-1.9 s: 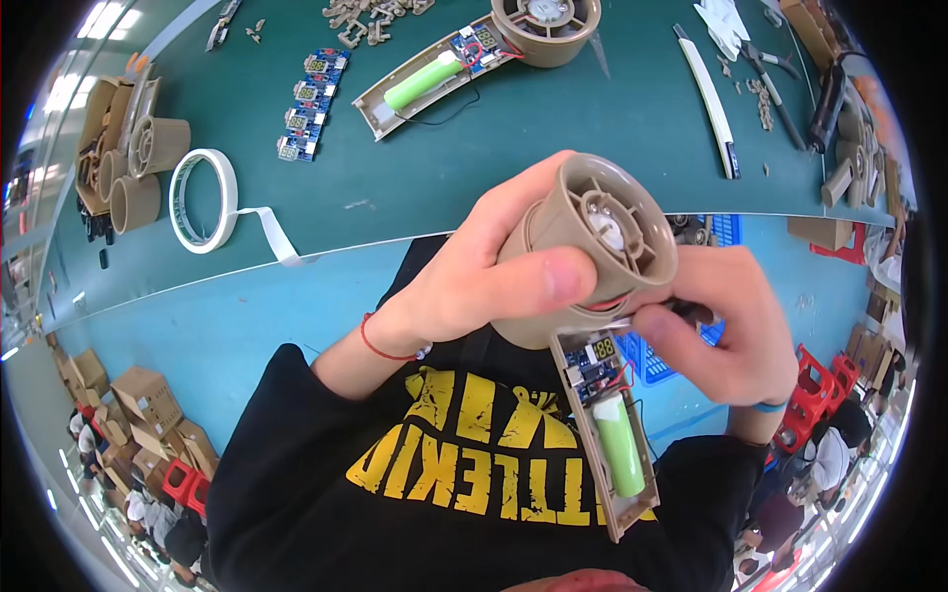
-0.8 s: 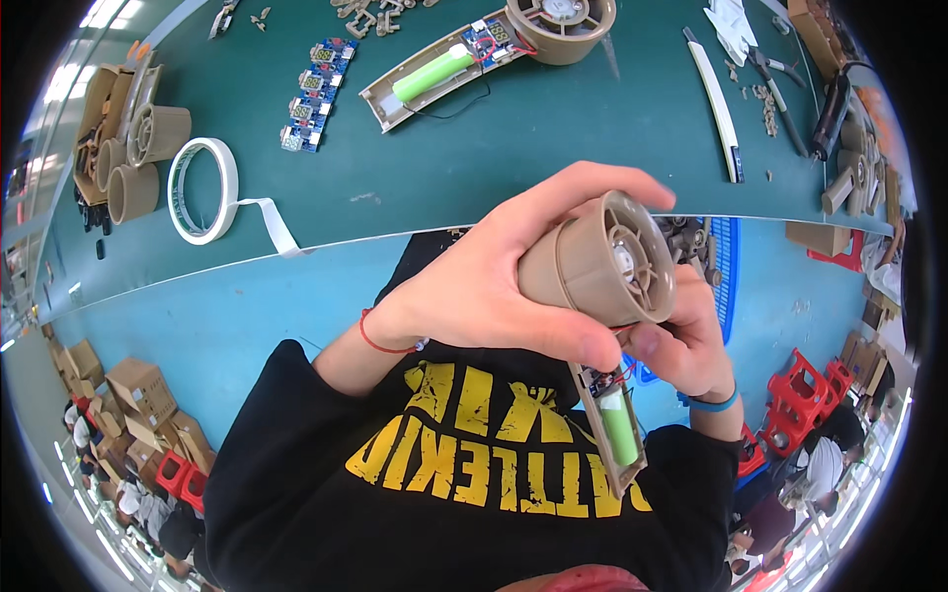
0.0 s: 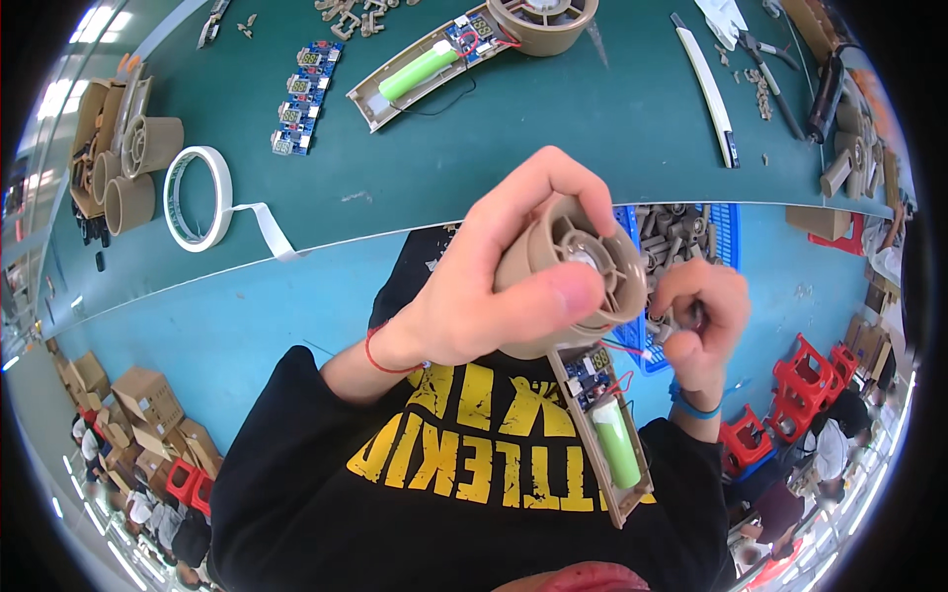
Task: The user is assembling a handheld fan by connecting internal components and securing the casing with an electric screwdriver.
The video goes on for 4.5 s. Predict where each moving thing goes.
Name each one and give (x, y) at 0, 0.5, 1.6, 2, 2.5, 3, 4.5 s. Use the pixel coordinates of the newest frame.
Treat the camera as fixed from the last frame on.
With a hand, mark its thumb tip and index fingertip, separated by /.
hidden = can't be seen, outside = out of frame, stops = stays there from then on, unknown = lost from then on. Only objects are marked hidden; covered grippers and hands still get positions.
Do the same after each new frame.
tan fan body with handle and green battery: (575, 348) (546, 436) (533, 462) (550, 402) hidden hidden hidden
tan cylindrical motor housing insert: (592, 263) (531, 377) (506, 435) (523, 335) hidden hidden hidden
metal tweezers: (698, 314) (604, 433) (619, 455) (637, 386) (661, 185) (690, 164) (671, 168)
left hand: (604, 289)/(591, 210) (526, 441)/(573, 364) (494, 488)/(548, 409) (493, 416)/(574, 336) unknown
right hand: (637, 353)/(661, 310) (570, 434)/(594, 428) (568, 464)/(596, 463) (589, 406)/(591, 393) (627, 191)/(603, 196) (686, 187)/(668, 168) (705, 175)/(693, 161)

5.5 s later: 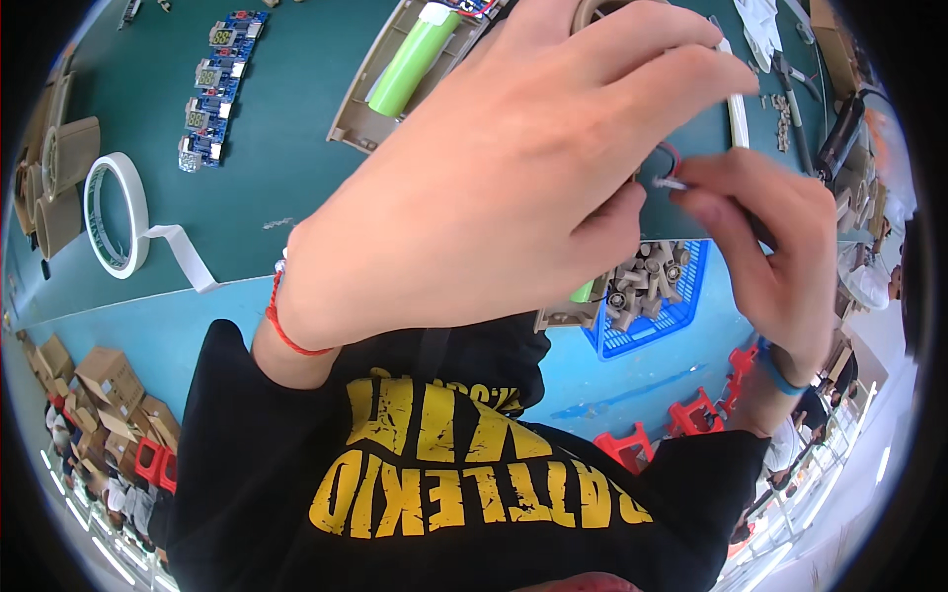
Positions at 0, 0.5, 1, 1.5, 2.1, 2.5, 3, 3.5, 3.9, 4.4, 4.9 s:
tan fan body with handle and green battery: hidden hidden hidden hidden hidden hidden hidden (712, 260) (686, 295) (745, 500) (747, 507)
tan cylindrical motor housing insert: hidden hidden hidden hidden hidden hidden hidden (768, 168) (733, 221) hidden hidden
metal tweezers: (677, 185) (653, 151) (639, 151) (643, 152) (631, 145) (630, 135) (691, 87) stops
right hand: (696, 193)/(684, 176) (667, 168)/(654, 151) (668, 172)/(657, 150) (671, 172)/(657, 150) (681, 184)/(656, 152) (658, 166)/(650, 142) (690, 148)/(669, 118) (740, 247)/(656, 225) (753, 312)/(636, 226) (741, 570)/(762, 577) (756, 555)/(791, 528)

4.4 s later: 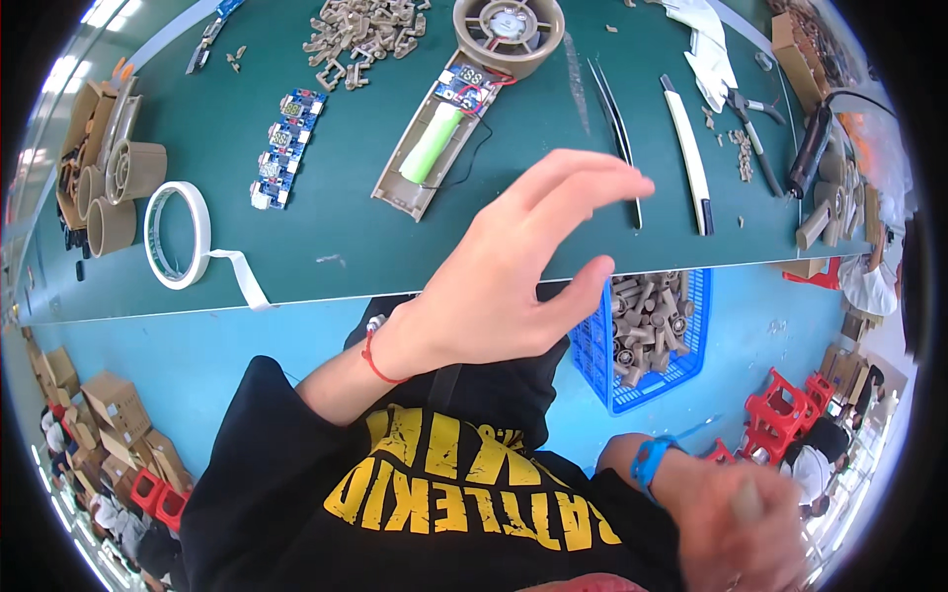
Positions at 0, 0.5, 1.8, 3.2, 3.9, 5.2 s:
tan fan body with handle and green battery: (748, 503) (755, 515) (731, 575) (658, 236) (618, 277) (613, 289)
tan cylindrical motor housing insert: hidden hidden hidden (698, 193) (640, 224) (637, 233)
left hand: (603, 269)/(658, 197) (593, 274)/(645, 235) (593, 274)/(631, 256) (597, 289)/(615, 202) (587, 283)/(588, 157) (585, 290)/(591, 167)
right hand: (756, 572)/(778, 572) (772, 559)/(806, 526) outside (721, 247)/(620, 221) (648, 289)/(571, 250) (648, 305)/(547, 279)

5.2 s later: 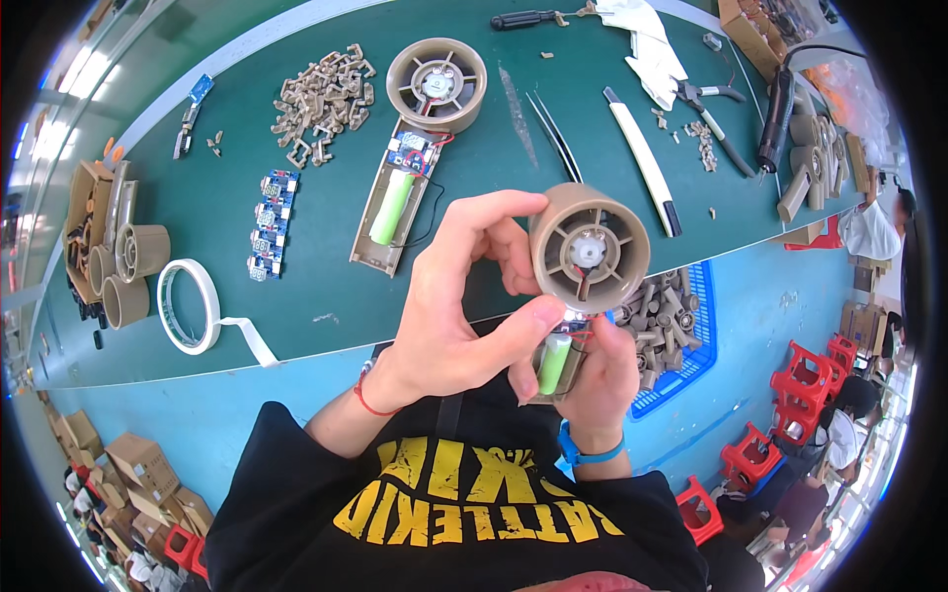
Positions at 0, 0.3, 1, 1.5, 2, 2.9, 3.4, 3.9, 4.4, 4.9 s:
tan fan body with handle and green battery: (575, 308) (551, 306) (556, 296) (549, 308) (558, 372) (563, 385) (411, 395) (362, 470) (318, 453) (548, 328)
tan cylindrical motor housing insert: (590, 252) (574, 232) (565, 218) (568, 229) (572, 318) (560, 339) hidden hidden hidden (558, 267)
left hand: (546, 315)/(533, 200) (534, 276)/(524, 197) (520, 252)/(512, 188) (525, 270)/(511, 191) (562, 328)/(593, 238) (555, 361)/(588, 273) (320, 373)/(386, 390) (297, 407)/(345, 322) (328, 492)/(335, 181) (548, 350)/(517, 196)
right hand: (613, 316)/(517, 308) (592, 304)/(497, 311) (607, 304)/(512, 301) (596, 323)/(488, 304) (552, 384)/(520, 316) (548, 403)/(504, 357) (431, 468)/(412, 411) (400, 515)/(393, 466) (389, 514)/(388, 474) (581, 331)/(499, 308)

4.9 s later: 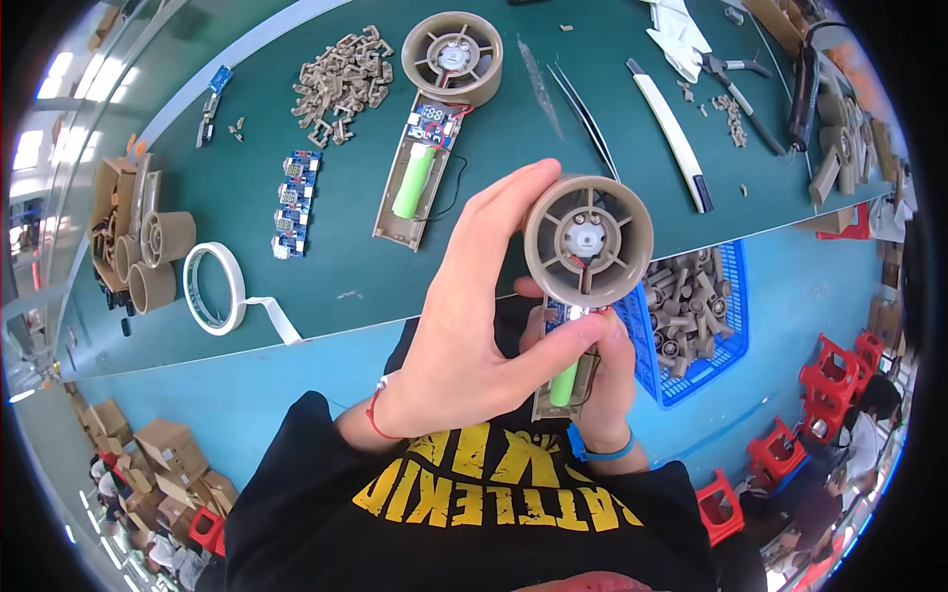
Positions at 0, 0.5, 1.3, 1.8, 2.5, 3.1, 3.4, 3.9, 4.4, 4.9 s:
tan fan body with handle and green battery: (578, 303) (586, 306) (573, 271) (578, 261) (533, 364) (523, 410) (527, 413) (510, 431) (505, 415) (511, 439)
tan cylindrical motor housing insert: (588, 240) (597, 235) (584, 205) (590, 196) (600, 340) (583, 394) (580, 395) (564, 424) (553, 401) (556, 430)
left hand: (578, 326)/(543, 165) (581, 328)/(551, 163) (584, 290)/(541, 149) (580, 277)/(537, 145) (552, 405)/(568, 279) (535, 453)/(557, 352) (537, 450)/(558, 361) (520, 479)/(550, 388) (533, 460)/(528, 369) (527, 477)/(531, 397)
right hand: (611, 307)/(529, 284) (630, 306)/(545, 272) (591, 279)/(598, 258) (606, 256)/(603, 248) (563, 405)/(584, 274) (563, 456)/(565, 349) (562, 452)/(565, 354) (561, 444)/(571, 384) (539, 441)/(532, 374) (538, 464)/(541, 415)

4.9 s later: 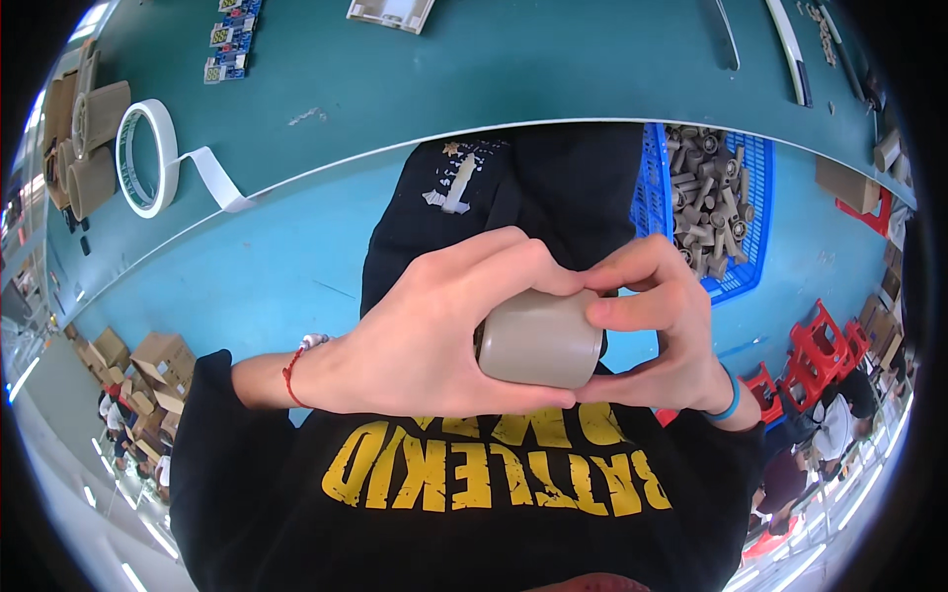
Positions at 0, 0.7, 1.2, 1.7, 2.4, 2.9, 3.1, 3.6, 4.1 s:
tan fan body with handle and green battery: (536, 348) (532, 373) (468, 340) outside outside stops
tan cylindrical motor housing insert: (597, 340) (593, 370) (686, 296) (744, 231) (635, 251) (655, 228) (669, 275) (745, 284) (802, 130)
white fan impeller: hidden hidden (687, 289) (788, 245) hidden hidden hidden hidden hidden
left hand: (550, 402)/(570, 290) (536, 423)/(575, 318) (508, 409)/(517, 225) (547, 53)/outside (626, 351)/(707, 182) (619, 290)/(718, 174) (611, 336)/(709, 183) (667, 353)/(814, 169) unknown
right hand: (563, 382)/(584, 318) (562, 401)/(585, 352) (663, 368)/(755, 276) (701, 303)/(783, 146) (701, 298)/(730, 237) (681, 276)/(695, 213) (710, 315)/(738, 234) unknown

